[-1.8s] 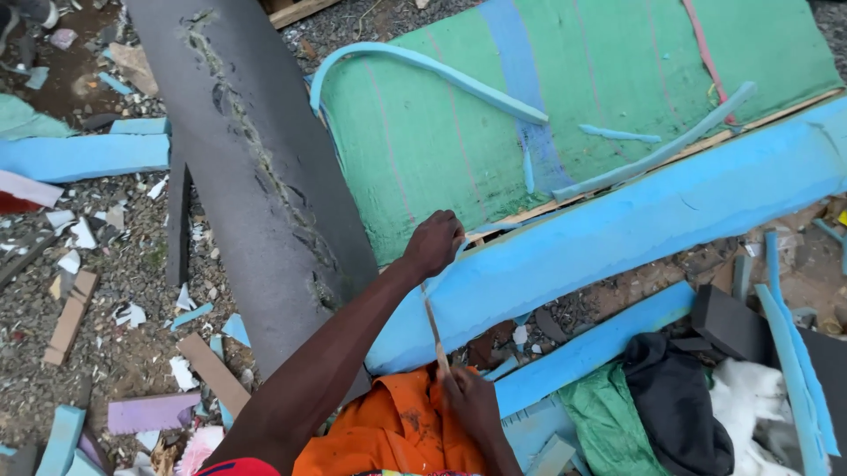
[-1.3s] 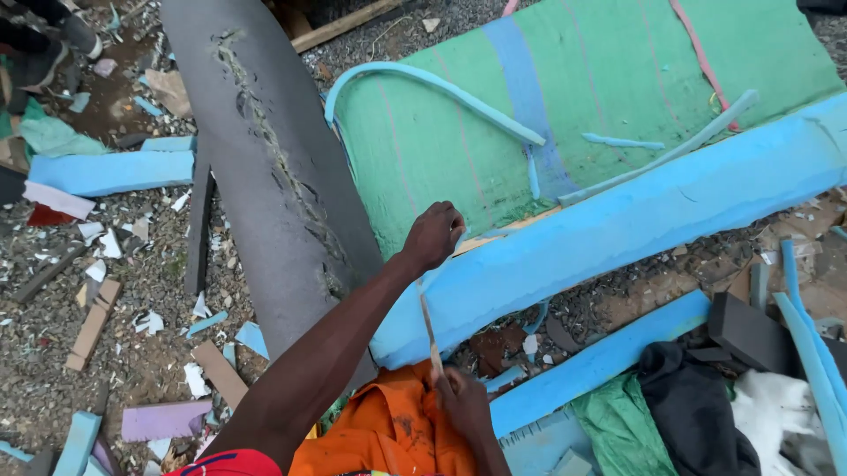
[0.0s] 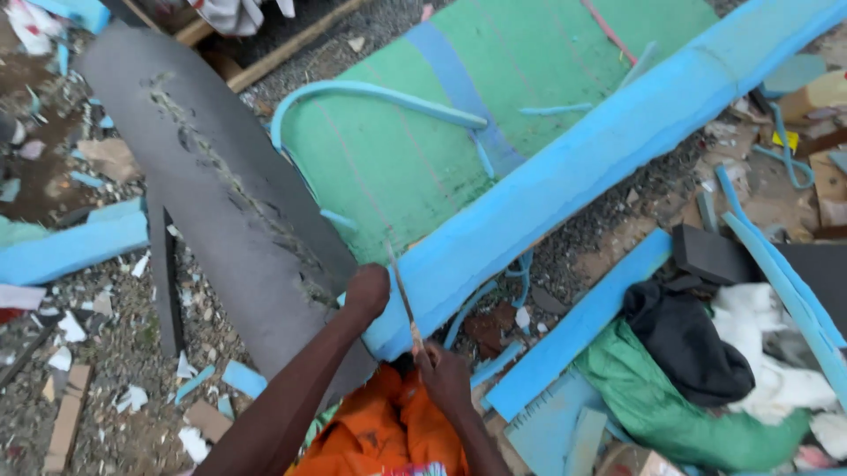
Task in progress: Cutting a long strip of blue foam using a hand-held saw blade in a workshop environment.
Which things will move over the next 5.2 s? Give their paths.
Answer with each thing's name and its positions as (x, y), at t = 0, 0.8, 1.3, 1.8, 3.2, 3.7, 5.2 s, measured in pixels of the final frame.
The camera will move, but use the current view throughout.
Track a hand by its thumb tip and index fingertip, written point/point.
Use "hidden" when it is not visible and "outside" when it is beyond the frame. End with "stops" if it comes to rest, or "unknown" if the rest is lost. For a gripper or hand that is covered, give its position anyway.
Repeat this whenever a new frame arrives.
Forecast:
long thin saw blade: (404, 299) (392, 311) (385, 319) (375, 333) (356, 339) (439, 295) (702, 221)
left hand: (380, 283)/(380, 289) (381, 287)/(386, 282) (378, 282)/(384, 284) (381, 273)/(382, 277) (367, 243)/(367, 252) (377, 308)/(358, 275) unknown
right hand: (418, 344)/(422, 371) (398, 357)/(402, 384) (395, 361)/(396, 388) (384, 363)/(387, 390) (362, 365)/(367, 393) (443, 356)/(435, 386) (692, 272)/(668, 281)

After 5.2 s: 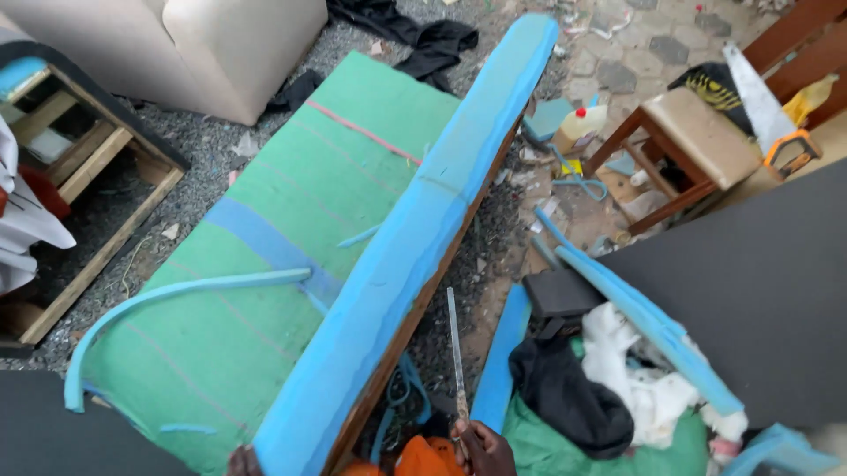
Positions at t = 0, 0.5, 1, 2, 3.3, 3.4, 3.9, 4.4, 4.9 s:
long thin saw blade: (457, 357) (510, 251) (552, 136) outside outside outside (534, 3) (529, 12) (532, 23)
right hand: (462, 419)/(451, 433) (521, 304)/(504, 309) (563, 164)/(553, 180) (591, 8)/(591, 27) outside/(546, 8) outside/(550, 12) (545, 11)/(552, 21) (544, 23)/(549, 35) (543, 35)/(550, 45)

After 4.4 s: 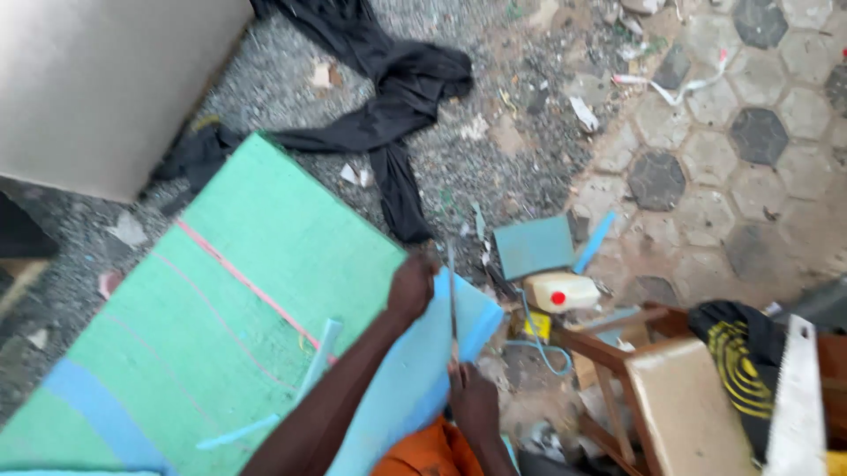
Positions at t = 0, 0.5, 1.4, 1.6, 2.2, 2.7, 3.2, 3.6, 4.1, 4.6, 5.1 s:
long thin saw blade: (453, 307) (452, 325) (443, 310) (438, 376) (436, 327) (445, 362) (440, 378) (437, 393) (431, 397) (427, 409) (422, 418)
left hand: (433, 277)/(439, 278) (437, 294)/(440, 302) (438, 287)/(433, 292) (438, 281)/(437, 286) (422, 309)/(422, 311) (421, 312)/(421, 315) (422, 313)/(423, 316) (420, 310)/(420, 314) (420, 306)/(419, 311) stops
right hand: (455, 368)/(458, 389) (449, 383)/(453, 407) (442, 372)/(446, 397) (441, 422)/(458, 448) (447, 379)/(458, 406) (453, 412)/(463, 440) (451, 427)/(460, 456) (450, 436)/(467, 467) (444, 439)/(460, 468) (443, 451)/outside (437, 464)/outside

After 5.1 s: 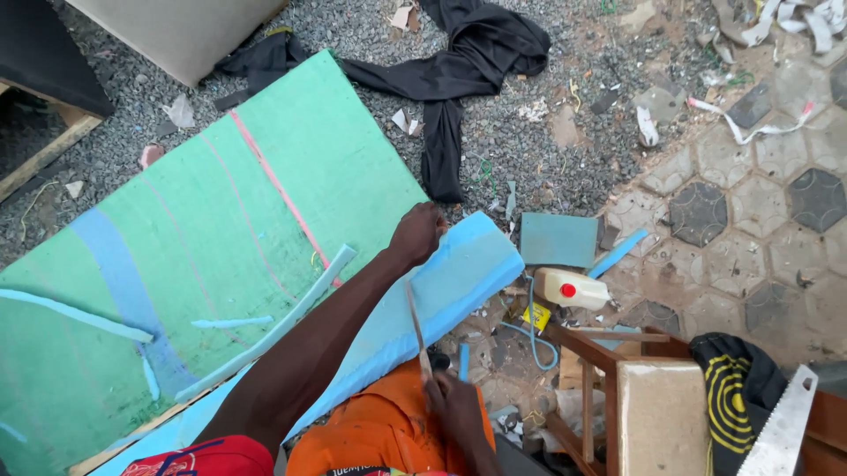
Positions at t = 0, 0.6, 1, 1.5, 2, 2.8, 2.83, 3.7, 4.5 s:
long thin saw blade: (418, 331) (405, 349) (406, 344) (400, 343) (377, 355) (381, 319) (380, 319) (374, 323) (365, 370)
thin blue foam offcut: (426, 260) (418, 249) (390, 248) (394, 254) (399, 260) (410, 231) (399, 221) (559, 141) (559, 141)
left hand: (446, 229)/(442, 232) (436, 226)/(437, 237) (386, 277)/(380, 272) (395, 271)/(392, 270) (385, 271)/(387, 277) (369, 261)/(361, 261) (369, 260)/(359, 264) (369, 293)/(368, 292) (360, 285)/(358, 291)
right hand: (422, 373)/(433, 402) (413, 397)/(417, 420) (413, 401)/(415, 411) (401, 380)/(397, 395) (371, 403)/(372, 409) (380, 381)/(379, 398) (379, 375)/(379, 395) (384, 375)/(382, 379) (372, 412)/(378, 433)

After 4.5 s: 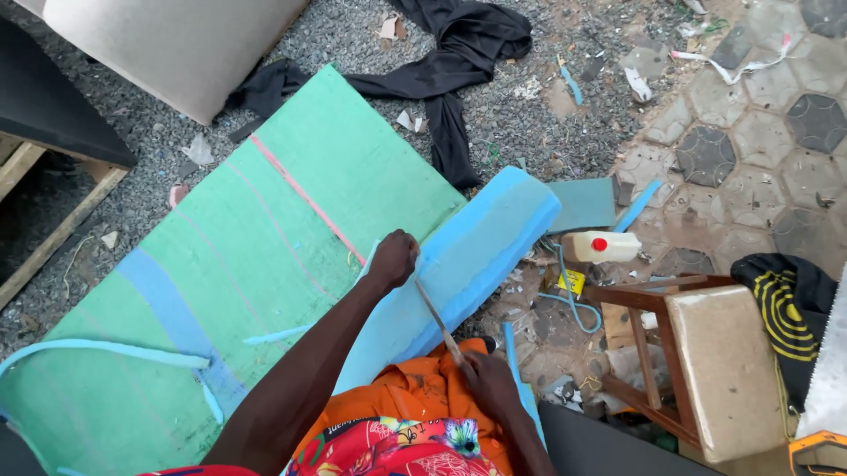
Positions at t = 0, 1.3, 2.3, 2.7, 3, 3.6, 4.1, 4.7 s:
long thin saw blade: (438, 320) (427, 314) (422, 347) (409, 345) (404, 339) (403, 363) (397, 376) (382, 348)
thin blue foam offcut: hidden hidden (402, 253) (399, 251) (394, 253) (371, 307) (377, 301) (382, 282)
left hand: (414, 249)/(413, 255) (403, 281)/(400, 291) (389, 272)/(389, 281) (383, 270)/(389, 277) (381, 271)/(385, 276) (369, 317)/(364, 310) (360, 334)/(358, 343) (377, 307)/(376, 309)
right hand: (454, 356)/(462, 376) (447, 355)/(452, 370) (443, 386)/(450, 404) (426, 377)/(439, 396) (420, 362)/(429, 381) (427, 354)/(437, 369) (416, 419)/(421, 438) (393, 388)/(397, 405)

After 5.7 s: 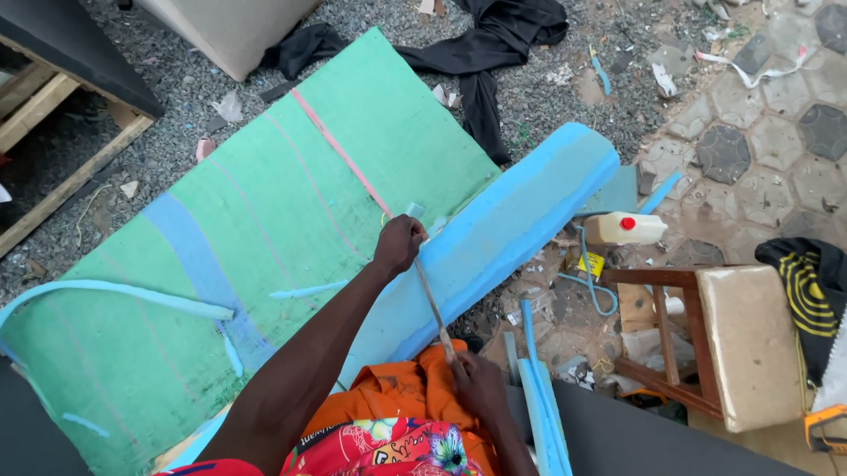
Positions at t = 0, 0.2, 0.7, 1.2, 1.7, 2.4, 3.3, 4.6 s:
long thin saw blade: (433, 304) (435, 279) (429, 277) (428, 294) (429, 313) (415, 313) (406, 341) (396, 336)
thin blue foam offcut: (434, 227) (429, 219) (407, 228) (448, 124) stops
left hand: (426, 234)/(420, 246) (420, 237)/(417, 233) (414, 268)/(412, 271) (413, 265)/(409, 265) (410, 256)/(404, 266) (404, 255)/(400, 260) (386, 246)/(381, 236) (383, 294)/(382, 298)
right hand: (447, 353)/(448, 367) (446, 317)/(447, 336) (445, 312)/(453, 338) (443, 327)/(442, 345) (439, 341)/(451, 364) (424, 340)/(432, 356) (431, 379)/(439, 401) (408, 373)/(418, 400)

